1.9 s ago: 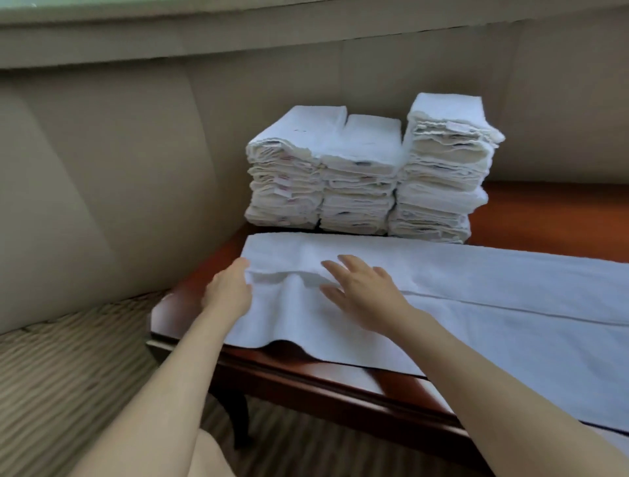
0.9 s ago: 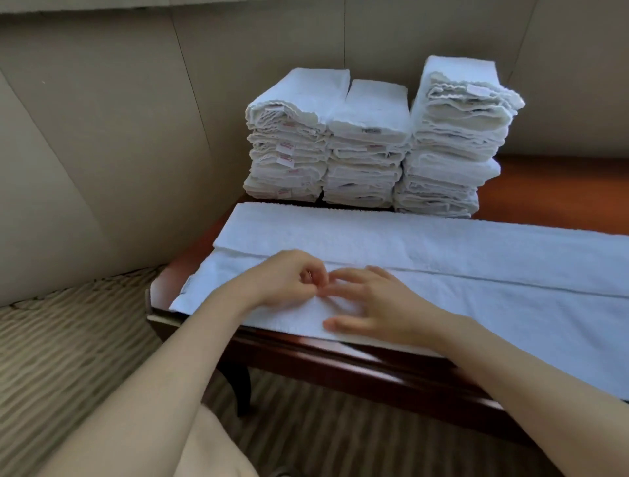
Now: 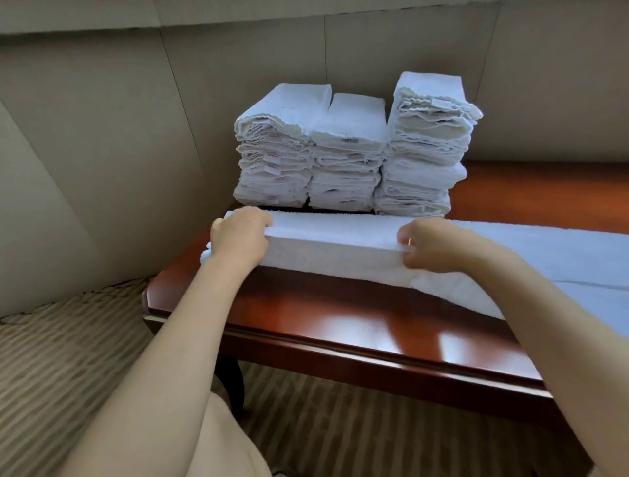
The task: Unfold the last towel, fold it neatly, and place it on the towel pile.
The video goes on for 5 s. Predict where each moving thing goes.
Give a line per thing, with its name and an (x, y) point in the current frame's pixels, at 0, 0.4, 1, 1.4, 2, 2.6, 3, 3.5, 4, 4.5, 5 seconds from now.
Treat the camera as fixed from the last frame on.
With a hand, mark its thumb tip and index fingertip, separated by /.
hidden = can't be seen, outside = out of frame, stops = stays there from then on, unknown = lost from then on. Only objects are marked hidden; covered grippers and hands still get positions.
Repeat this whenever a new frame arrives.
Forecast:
white towel with red flower logo: (428, 264) (420, 243) (415, 248) (413, 247) (430, 241) (425, 260) (429, 253) (411, 253) (430, 252) (405, 255) (411, 256)
left hand: (246, 235)/(265, 237) (238, 199)/(250, 197) (304, 212)/(315, 203) (419, 232)/(425, 225) (435, 205)/(434, 206) (442, 227)/(435, 237) (437, 223)/(427, 231) (415, 200)/(408, 208) (315, 226)/(313, 223) (281, 212)/(273, 221) (277, 222)/(267, 232)
right hand: (407, 259)/(402, 253) (421, 196)/(412, 199) (403, 224)/(397, 219) (537, 253)/(518, 246) outside outside outside (567, 215)/(559, 210) (393, 223)/(389, 214) (361, 226)/(375, 226) (376, 218)/(393, 226)

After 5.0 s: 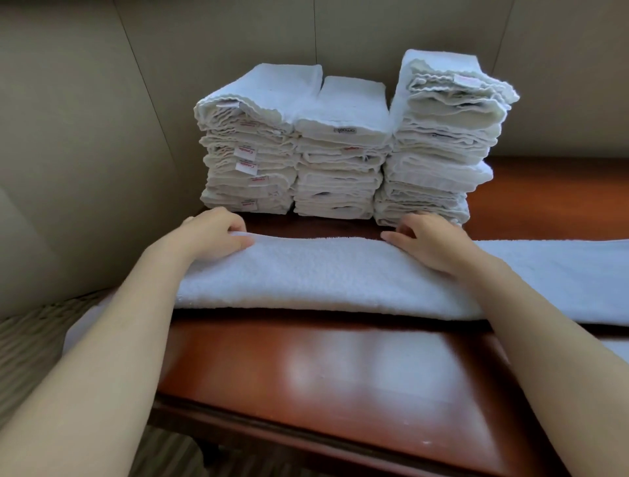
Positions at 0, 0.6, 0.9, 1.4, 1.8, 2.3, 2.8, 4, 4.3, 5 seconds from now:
white towel with red flower logo: (423, 279) (426, 277) (430, 276) (422, 270) (411, 269) (426, 268) (411, 269) (396, 268) (385, 271) (403, 266)
left hand: (252, 236)/(239, 248) (245, 227)/(241, 238) (248, 222)/(236, 238) (252, 226)/(237, 221) (447, 226)/(441, 222) (460, 226)/(453, 211) (428, 240)/(407, 226) (174, 260)/(159, 253) (161, 276)/(136, 287) (292, 141)/(291, 142)
right hand: (378, 231)/(399, 240) (405, 228)/(416, 231) (414, 230)/(424, 224) (419, 226)/(427, 228) (560, 244)/(553, 243) outside (529, 235)/(528, 225) (271, 286)/(275, 258) (209, 318)/(228, 286) (323, 196)/(324, 186)

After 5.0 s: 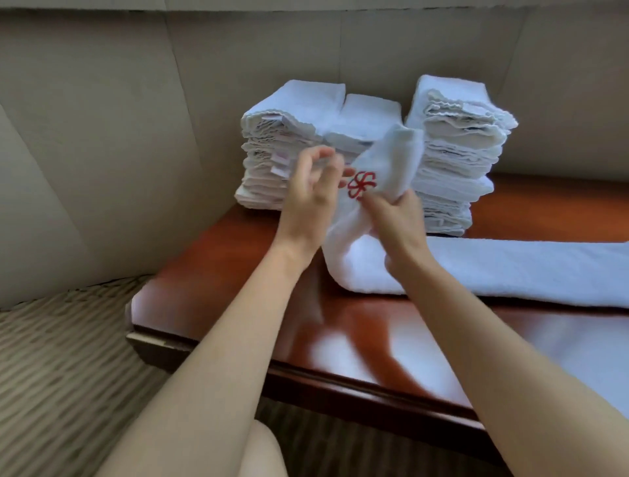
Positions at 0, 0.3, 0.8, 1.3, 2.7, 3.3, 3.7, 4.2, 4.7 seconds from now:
white towel with red flower logo: (418, 256) (493, 213) (558, 267) (568, 270) (427, 144) (387, 87) (390, 44) (382, 110) (386, 87)
left hand: (341, 152)/(335, 152) (447, 252)/(435, 201) (450, 274)/(468, 246) (500, 267)/(455, 238) outside (360, 176)/(363, 160) (367, 64)/(367, 71) (358, 112)/(352, 107) (347, 122)/(346, 130)
right hand: (356, 196)/(356, 188) (575, 149)/(563, 132) outside outside outside outside outside (369, 108)/(374, 115) (385, 116)/(383, 123)

